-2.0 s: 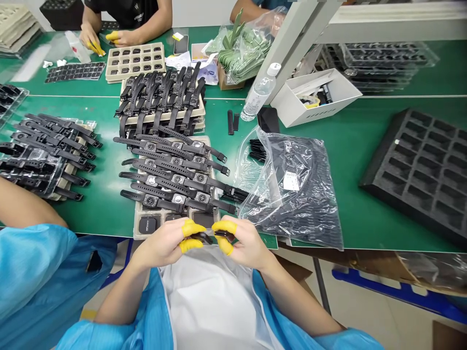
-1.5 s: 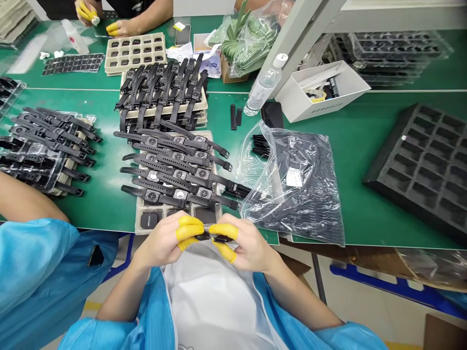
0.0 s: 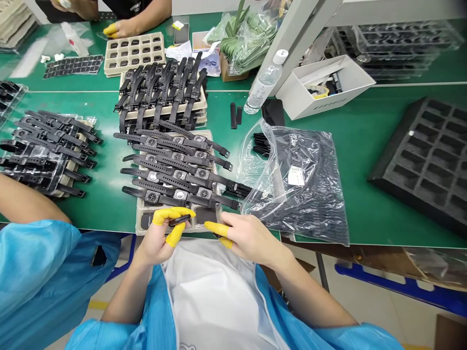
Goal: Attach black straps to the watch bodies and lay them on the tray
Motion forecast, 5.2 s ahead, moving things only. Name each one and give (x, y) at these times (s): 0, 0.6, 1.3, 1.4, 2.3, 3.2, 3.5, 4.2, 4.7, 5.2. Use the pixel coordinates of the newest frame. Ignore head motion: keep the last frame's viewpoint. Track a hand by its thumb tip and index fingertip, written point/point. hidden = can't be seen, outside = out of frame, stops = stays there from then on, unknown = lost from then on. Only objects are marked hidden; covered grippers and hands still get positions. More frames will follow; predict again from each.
black square watch body: (180, 220) (197, 224) (203, 230) (203, 229) (204, 230) (206, 229) (204, 231) (132, 210) (205, 235) (206, 234)
black buckle strap: (224, 231) (216, 233) (222, 248) (223, 248) (223, 247) (222, 246) (220, 249) (174, 226) (204, 250) hidden
left hand: (181, 227)/(179, 218) (197, 230)/(206, 216) (202, 241)/(216, 218) (201, 238)/(217, 217) (202, 237)/(211, 224) (204, 240)/(215, 222) (202, 241)/(215, 224) (144, 211)/(144, 207) (194, 236)/(216, 220) (202, 242)/(217, 221)
right hand: (217, 232)/(209, 226) (214, 235)/(210, 237) (213, 233)/(209, 240) (212, 231)/(210, 239) (212, 227)/(210, 238) (215, 227)/(211, 237) (212, 234)/(208, 238) (204, 248)/(208, 249) (208, 238)/(209, 247) (210, 233)/(207, 239)

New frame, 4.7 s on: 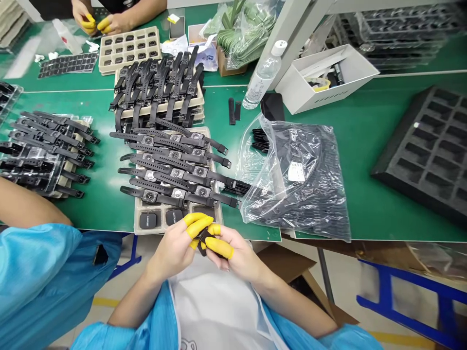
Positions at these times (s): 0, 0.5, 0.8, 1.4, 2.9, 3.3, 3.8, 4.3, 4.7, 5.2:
black square watch body: (203, 234) (203, 233) (202, 235) (200, 236) (205, 215) stops
black square watch body: (174, 217) (174, 217) (174, 217) (174, 217) (174, 219) (166, 230) (202, 227) (197, 227) (201, 228) (199, 231)
black buckle strap: (202, 249) hidden hidden hidden (228, 221) stops
black perforated strap: (215, 243) (212, 241) (211, 239) (217, 240) (175, 206) stops
black buckle strap: hidden hidden hidden hidden hidden (242, 187) (215, 252) (212, 245) (217, 244) (216, 246)
left hand: (192, 235)/(214, 219) (200, 242)/(214, 220) (199, 245)/(214, 224) (194, 243)/(213, 222) (169, 222)/(169, 225) (170, 232)/(174, 221) (196, 229)/(214, 214) (193, 231)/(209, 215) (196, 238)/(210, 215) (197, 243)/(205, 224)
right hand: (206, 237)/(207, 246) (207, 233)/(205, 238) (208, 237)/(206, 244) (207, 244)/(207, 241) (245, 181)/(241, 183) (241, 177)/(241, 179) (206, 240)/(201, 243) (205, 234)/(202, 240) (208, 229)/(207, 238) (205, 233)/(202, 242)

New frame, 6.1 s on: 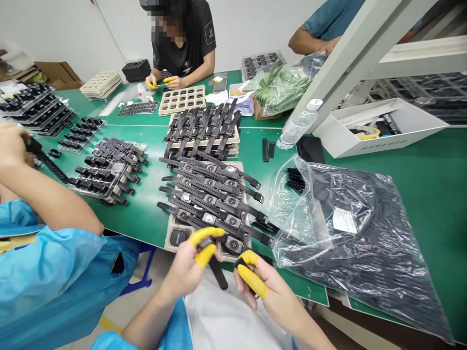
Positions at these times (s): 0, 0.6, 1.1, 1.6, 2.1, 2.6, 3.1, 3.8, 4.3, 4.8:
black square watch body: (207, 243) (232, 266) (232, 272) (227, 270) (205, 248) (208, 241) stops
black square watch body: (178, 237) (178, 237) (178, 237) (178, 237) hidden hidden hidden (232, 254) stops
black buckle strap: (219, 274) hidden hidden hidden (224, 257) (231, 253) stops
black perforated strap: (242, 264) (245, 285) (244, 282) (244, 280) (188, 241) (182, 223) stops
black buckle strap: hidden hidden hidden hidden hidden (270, 222) (293, 214) (244, 280) (244, 279) (247, 276)
left hand: (209, 246)/(214, 232) (225, 271)/(241, 252) (234, 285)/(238, 266) (229, 280)/(232, 253) (179, 235)/(190, 239) (171, 243)/(172, 245) (169, 239)/(171, 246) (222, 257)/(244, 244) (223, 260)/(240, 245) (226, 265)/(240, 245)

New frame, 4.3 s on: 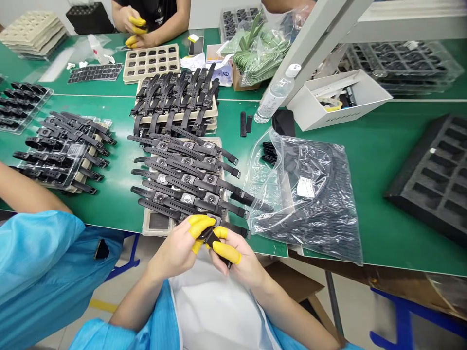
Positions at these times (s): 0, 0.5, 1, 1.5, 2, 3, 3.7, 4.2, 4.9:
black square watch body: (212, 222) (212, 222) (212, 222) (212, 222) (212, 222) (212, 222) (212, 222) (216, 220) (205, 213)
black square watch body: (186, 222) (186, 222) (186, 222) (186, 222) (186, 222) (186, 222) (186, 222) (190, 220) (175, 211)
black square watch body: (206, 232) (208, 234) (196, 242) (200, 231) (207, 238) (160, 225) (163, 221) (159, 220) (143, 211)
black buckle strap: (209, 230) (209, 230) (209, 230) (209, 230) (209, 230) (209, 230) (209, 230) (212, 230) (200, 224)
black perforated strap: (156, 207) (156, 207) (156, 207) (156, 207) (156, 207) (156, 207) (156, 207) (158, 206) (145, 196)
black buckle strap: (221, 254) (223, 251) (216, 249) (205, 253) (207, 257) (186, 235) (179, 231) (183, 229) (170, 222)
black perforated strap: hidden hidden hidden (214, 241) (219, 248) hidden (135, 213) (124, 206) (119, 201)
left hand: (201, 238)/(216, 223) (204, 244)/(217, 222) (204, 251)/(202, 241) (196, 236)/(208, 219) (199, 243)/(216, 224) (130, 228)/(146, 222) (142, 237)/(142, 237) (141, 231)/(142, 224) (154, 220)/(155, 213)
right hand: (214, 243)/(209, 247) (216, 237)/(211, 244) (212, 246)/(205, 250) (213, 246)/(210, 249) (214, 243)/(212, 249) (197, 245)/(199, 246) (220, 249)/(214, 248) (203, 253)/(193, 246) (212, 253)/(205, 253)

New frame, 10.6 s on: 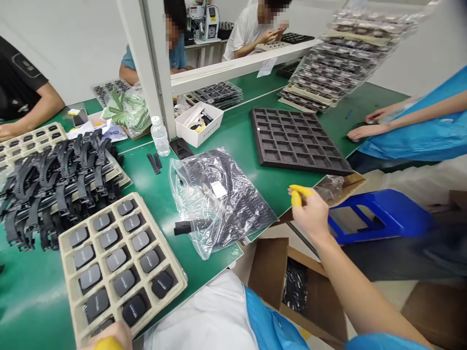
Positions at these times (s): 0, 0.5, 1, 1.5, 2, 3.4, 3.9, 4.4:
black square watch body: (125, 207) (125, 207) (128, 212) (135, 209) (144, 218) (118, 215) (76, 219) (148, 220)
black buckle strap: hidden (184, 229) (176, 208) (156, 222) (157, 228) (155, 223) (122, 221) hidden
black perforated strap: hidden hidden hidden hidden hidden hidden (161, 200) (158, 224)
right hand: (293, 195)/(287, 187) (189, 234)/(188, 227) (170, 215)/(174, 208) (146, 218)/(150, 218) (146, 223)/(151, 227) (146, 216)/(152, 226) (154, 207)/(162, 207) (148, 223)/(153, 227)

